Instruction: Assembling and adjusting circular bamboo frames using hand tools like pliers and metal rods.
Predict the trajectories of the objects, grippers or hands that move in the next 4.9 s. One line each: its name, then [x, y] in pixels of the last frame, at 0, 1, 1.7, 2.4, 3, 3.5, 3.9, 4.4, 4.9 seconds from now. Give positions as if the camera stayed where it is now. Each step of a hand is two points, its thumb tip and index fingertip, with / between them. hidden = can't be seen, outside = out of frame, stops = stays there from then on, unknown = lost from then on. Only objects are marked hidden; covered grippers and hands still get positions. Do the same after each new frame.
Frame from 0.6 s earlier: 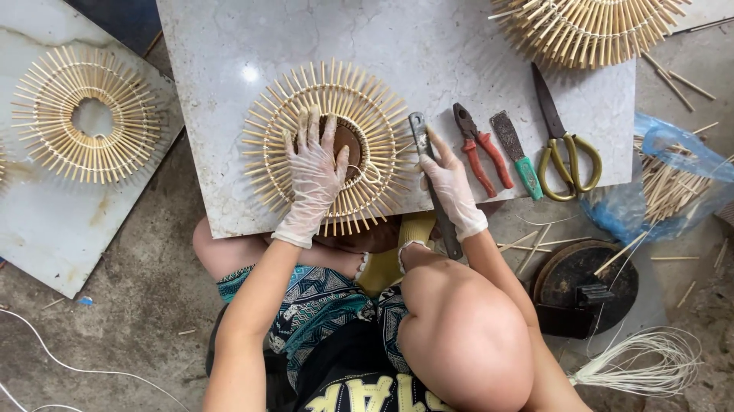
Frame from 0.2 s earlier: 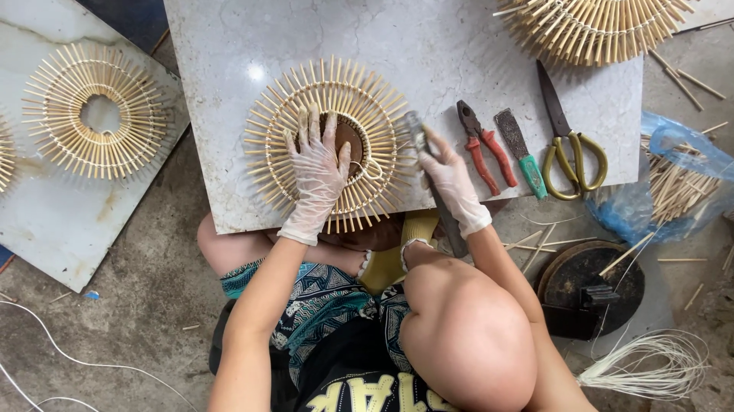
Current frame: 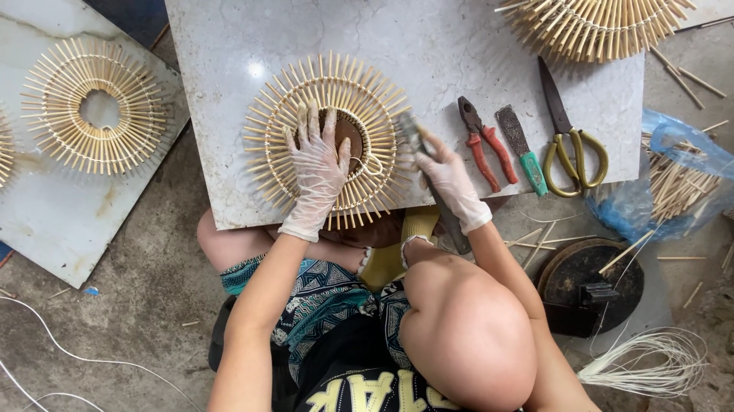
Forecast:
circular bamboo spoke frame with wooden center: [329, 141] [342, 159] [350, 171] [351, 171] [342, 170] [344, 172] [342, 170] [345, 170] [315, 139]
flat gray metal file: [436, 183] [431, 170] [395, 176] [395, 176] [395, 176] [395, 176] [395, 176] [444, 168] [459, 157]
left hand: [347, 141]/[329, 107] [326, 169]/[309, 141] [321, 124]/[299, 124] [293, 186]/[287, 175] [295, 203]/[275, 173] [299, 207]/[275, 171] [294, 203]/[271, 171] [359, 179]/[342, 137] [328, 145]/[325, 112]
right hand: [413, 159]/[417, 128] [441, 137]/[450, 104] [328, 115]/[347, 103] [400, 103]/[401, 95] [397, 140]/[402, 131] [304, 127]/[323, 108] [345, 109]/[350, 97] [439, 138]/[454, 115] [461, 131]/[460, 99]

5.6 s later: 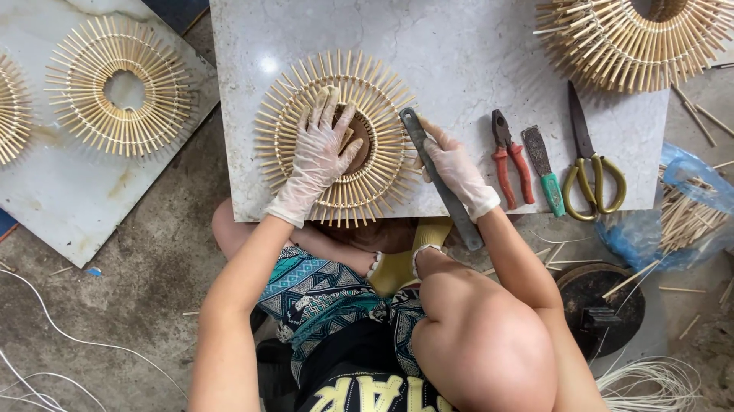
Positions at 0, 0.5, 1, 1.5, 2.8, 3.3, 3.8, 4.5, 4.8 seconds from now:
circular bamboo spoke frame with wooden center: [341, 138] [339, 139] [341, 139] [343, 140] [344, 147] [341, 141] [342, 141] [354, 163] [351, 165]
flat gray metal file: [440, 179] [440, 178] [449, 186] [445, 183] [448, 194] [460, 197] [453, 166] [471, 149] [465, 154]
left hand: [360, 143]/[351, 102] [356, 138]/[349, 100] [366, 152]/[343, 102] [374, 146]/[352, 100] [372, 154]/[357, 111] [369, 153]/[342, 102] [370, 155]/[359, 105] [356, 184]/[319, 140] [339, 190]/[307, 156]
right hand: [429, 138]/[422, 114] [425, 136]/[417, 117] [428, 151]/[428, 123] [429, 147]/[429, 119] [429, 161]/[430, 134] [441, 165]/[442, 137] [427, 138]/[428, 105] [457, 130]/[472, 97] [449, 130]/[460, 104]

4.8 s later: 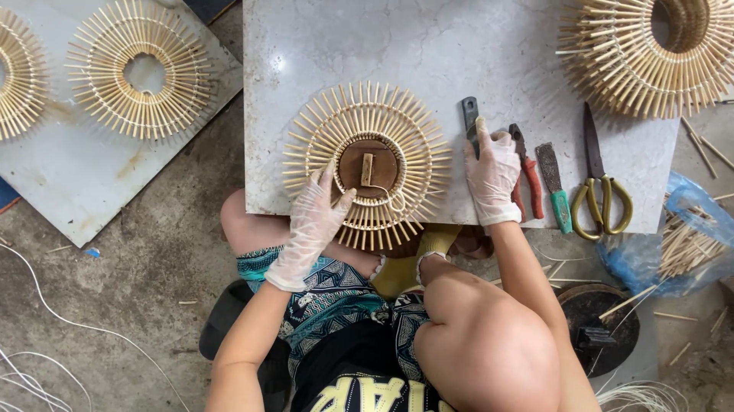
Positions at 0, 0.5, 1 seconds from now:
left hand: [353, 190]/[325, 154] [332, 133]/[320, 121] [337, 144]/[329, 131]
right hand: [464, 142]/[478, 118] [355, 117]/[377, 106] [357, 121]/[379, 112]

